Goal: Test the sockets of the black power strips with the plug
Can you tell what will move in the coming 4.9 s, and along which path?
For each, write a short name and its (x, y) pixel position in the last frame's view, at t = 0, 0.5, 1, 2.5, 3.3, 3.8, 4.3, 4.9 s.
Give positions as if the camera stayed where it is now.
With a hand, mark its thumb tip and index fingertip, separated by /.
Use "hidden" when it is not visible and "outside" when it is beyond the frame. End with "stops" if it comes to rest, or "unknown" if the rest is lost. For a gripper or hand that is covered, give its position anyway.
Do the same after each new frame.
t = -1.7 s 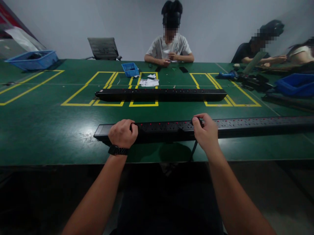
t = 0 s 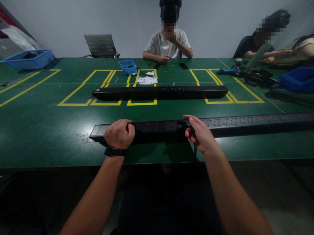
long black power strip: (222, 126) (220, 126) (218, 124) (178, 130) (171, 128) stops
black plug with cord: (189, 125) (189, 126) (189, 125) (202, 125) (153, 124) stops
left hand: (130, 124)/(131, 122) (131, 124)/(132, 123) (131, 123)/(132, 124) (85, 123)/(88, 125) (150, 119)/(146, 126) stops
right hand: (190, 117)/(185, 117) (190, 118)/(189, 122) (190, 119)/(188, 122) (205, 119)/(200, 121) (154, 120)/(150, 122) (156, 119)/(151, 120) stops

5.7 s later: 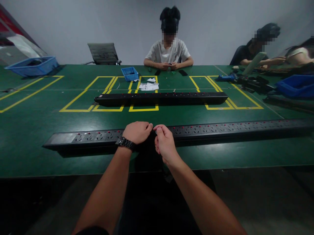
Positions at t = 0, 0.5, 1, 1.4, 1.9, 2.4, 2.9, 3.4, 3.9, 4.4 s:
black plug with cord: (156, 131) (156, 131) (156, 131) (174, 125) (168, 131) (167, 130) (167, 131) (166, 131) (167, 132) (182, 127)
right hand: (158, 128)/(154, 129) (158, 128)/(154, 129) (158, 127)/(154, 129) (177, 117)/(172, 119) (169, 126)/(166, 128) (167, 124)/(165, 127) (167, 126)/(165, 128) (167, 126)/(165, 129) (167, 126)/(165, 129) (184, 119)/(182, 121)

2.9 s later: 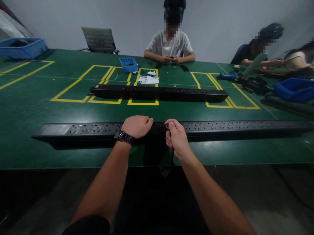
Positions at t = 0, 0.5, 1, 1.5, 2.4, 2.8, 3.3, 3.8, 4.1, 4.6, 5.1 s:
black plug with cord: (168, 127) (167, 127) (168, 127) (185, 123) (178, 127) (178, 127) (186, 121) (195, 126) (190, 126) (188, 128) (188, 128)
right hand: (169, 121)/(166, 123) (169, 121)/(166, 124) (169, 121)/(166, 124) (188, 115)/(185, 117) (179, 121)/(177, 123) (179, 121)/(177, 124) (188, 115)/(184, 118) (196, 119)/(194, 121) (191, 121)/(188, 123) stops

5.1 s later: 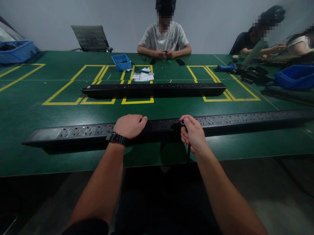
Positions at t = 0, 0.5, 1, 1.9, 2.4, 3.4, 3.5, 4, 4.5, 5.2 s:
long black power strip: (168, 129) (169, 128) (168, 128) (168, 128) (168, 128) (168, 128) (169, 128) (168, 128) (138, 130) (118, 130)
black plug with cord: (183, 125) (183, 124) (209, 108) (193, 123) (193, 124) (192, 124) (193, 123) (213, 121) (234, 131) (160, 125)
left hand: (147, 117)/(141, 125) (147, 117)/(141, 125) (147, 117)/(141, 125) (147, 117)/(141, 125) (147, 117)/(141, 126) (147, 117)/(141, 126) (147, 117)/(141, 126) (158, 136)/(150, 122) (128, 135)/(126, 124) (141, 115)/(141, 112)
right hand: (183, 118)/(181, 120) (184, 117)/(182, 119) (215, 97)/(209, 102) (194, 117)/(192, 119) (194, 117)/(192, 119) (194, 117)/(192, 119) (195, 117)/(193, 119) (216, 115)/(213, 116) (236, 124)/(231, 126) (161, 119)/(158, 122)

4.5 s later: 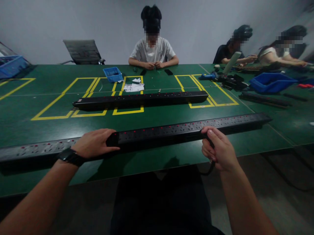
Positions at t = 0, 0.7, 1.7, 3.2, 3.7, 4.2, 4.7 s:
long black power strip: (129, 139) (107, 141) stops
black plug with cord: (206, 136) (145, 134) (137, 134) (136, 132) (137, 132) (137, 132) (145, 128)
left hand: (118, 145)/(116, 134) (129, 126)/(130, 122) (139, 125)/(136, 130) stops
right hand: (207, 130)/(204, 132) (145, 129)/(143, 132) (138, 129)/(135, 131) (139, 127)/(135, 130) (139, 128)/(135, 130) (139, 128)/(136, 130) (147, 122)/(143, 124)

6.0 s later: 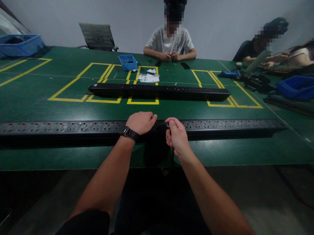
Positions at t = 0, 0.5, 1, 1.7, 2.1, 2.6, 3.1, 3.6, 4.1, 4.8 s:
black plug with cord: (168, 125) (168, 124) (168, 125) (180, 125) (179, 125) (178, 124) (178, 125) (188, 121) (191, 126) (189, 126)
right hand: (170, 120)/(166, 121) (169, 120)/(166, 121) (170, 120)/(166, 122) (182, 119)/(179, 121) (181, 119)/(178, 121) (180, 119)/(177, 121) (180, 119)/(177, 121) (191, 115)/(187, 116) (192, 120)/(189, 121) (190, 120)/(187, 121)

